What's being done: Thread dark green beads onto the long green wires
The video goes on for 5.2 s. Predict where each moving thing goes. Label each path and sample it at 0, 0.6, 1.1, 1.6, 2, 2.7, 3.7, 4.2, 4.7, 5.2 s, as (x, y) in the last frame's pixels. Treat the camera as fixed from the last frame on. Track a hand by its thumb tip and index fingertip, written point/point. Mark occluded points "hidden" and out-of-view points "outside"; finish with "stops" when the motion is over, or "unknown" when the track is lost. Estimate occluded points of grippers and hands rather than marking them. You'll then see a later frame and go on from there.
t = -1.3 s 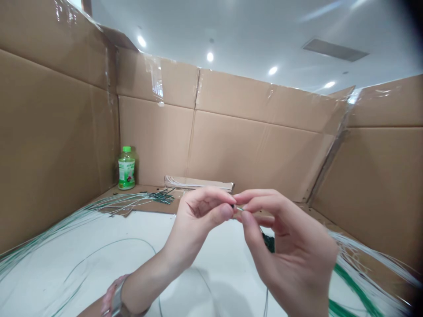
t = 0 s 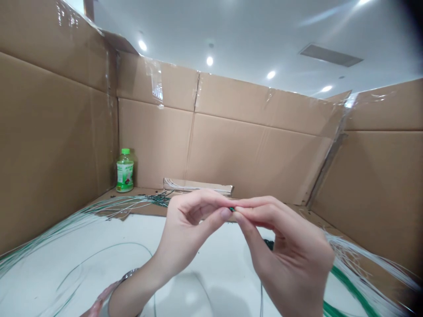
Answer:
green wire strung with dark beads: (262, 299) (254, 299) (259, 301) (255, 298) outside outside outside outside outside outside
left hand: (234, 211)/(239, 211) (225, 206)/(231, 208) (223, 208)/(235, 210) (223, 208)/(228, 209) (223, 205)/(228, 211) (224, 207)/(222, 215) (219, 194)/(225, 195) outside outside outside
right hand: (239, 219)/(237, 228) (242, 215)/(237, 222) (241, 216)/(237, 222) (240, 212)/(235, 221) (232, 212)/(229, 211) (223, 216)/(227, 215) (222, 217)/(225, 225) (306, 239)/(296, 236) outside outside/(190, 305)

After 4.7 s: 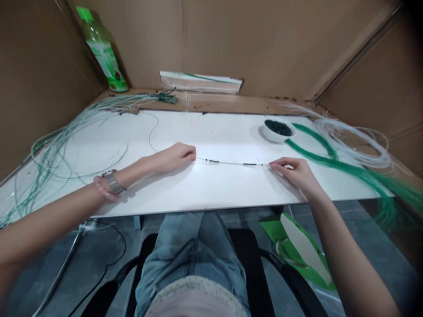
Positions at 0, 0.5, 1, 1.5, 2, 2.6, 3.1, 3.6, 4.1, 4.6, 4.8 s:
green wire strung with dark beads: (198, 158) (196, 160) (196, 161) (195, 160) (194, 161) (189, 166) (212, 164) stops
left hand: (196, 157)/(192, 163) (194, 158)/(192, 165) (194, 159)/(190, 166) (191, 159)/(187, 164) (190, 159)/(186, 165) (189, 161)/(187, 156) (230, 161)/(228, 166) stops
right hand: (271, 165)/(272, 166) (214, 158)/(212, 148) (218, 162)/(216, 168) (239, 165)/(239, 168) (243, 166)/(241, 168) (260, 163)/(257, 152) (246, 163)/(241, 164) (250, 162)/(247, 165) (236, 164)/(234, 166) (243, 163)/(241, 163) (265, 149)/(263, 146)

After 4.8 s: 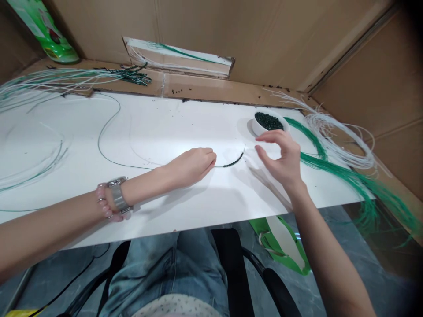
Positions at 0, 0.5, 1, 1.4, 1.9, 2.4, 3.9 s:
green wire strung with dark beads: (188, 168) (188, 167) (130, 176) (129, 179) (128, 180) (128, 179) hidden
left hand: (212, 163)/(209, 170) (213, 163)/(209, 170) (237, 151)/(240, 162) (238, 152)/(232, 161) (240, 153)/(233, 163) (237, 154)/(235, 165) unknown
right hand: (253, 149)/(251, 146) (243, 150)/(243, 154) (241, 146)/(243, 147) (241, 154)/(238, 150) (239, 151)/(240, 151) (238, 151)/(242, 151) outside

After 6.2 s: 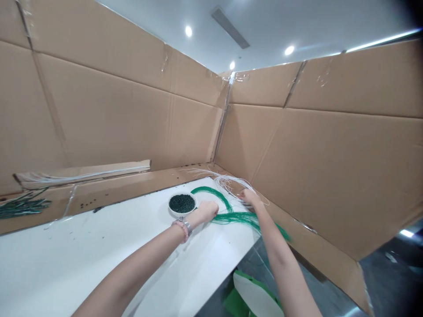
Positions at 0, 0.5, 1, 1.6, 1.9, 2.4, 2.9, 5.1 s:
long white wire: hidden (243, 177) (249, 177) (261, 141) (260, 156) (231, 184) (235, 168) outside
left hand: (219, 216)/(218, 211) (220, 214)/(219, 208) (228, 215)/(227, 209) (230, 215)/(228, 209) (231, 204)/(230, 199) (233, 175)/(232, 173) (238, 171)/(238, 170) unknown
right hand: (238, 194)/(239, 191) (242, 177)/(243, 174) (244, 160)/(245, 157) (296, 95)/(288, 95) (289, 110)/(284, 111) (239, 180)/(234, 179) (252, 146)/(249, 147) outside

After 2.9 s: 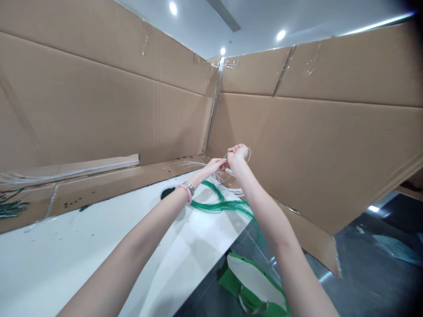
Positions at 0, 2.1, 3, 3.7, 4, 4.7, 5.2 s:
long white wire: (226, 158) outside hidden outside hidden outside outside

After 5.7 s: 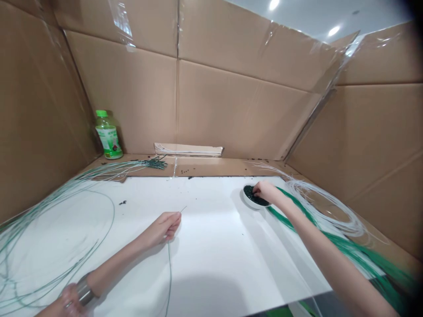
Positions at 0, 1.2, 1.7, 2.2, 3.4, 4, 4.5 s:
long white wire: (170, 269) (166, 276) (165, 276) stops
long green wire: (170, 269) (166, 276) (165, 276) stops
pinch of dark green beads: (254, 194) (221, 190) (218, 191) (220, 191) stops
right hand: (250, 192)/(250, 191) (219, 190)/(222, 193) (216, 191)/(218, 191) (217, 190)/(217, 187) (223, 184)/(225, 183) (218, 188)/(219, 186) (218, 188)/(219, 185)

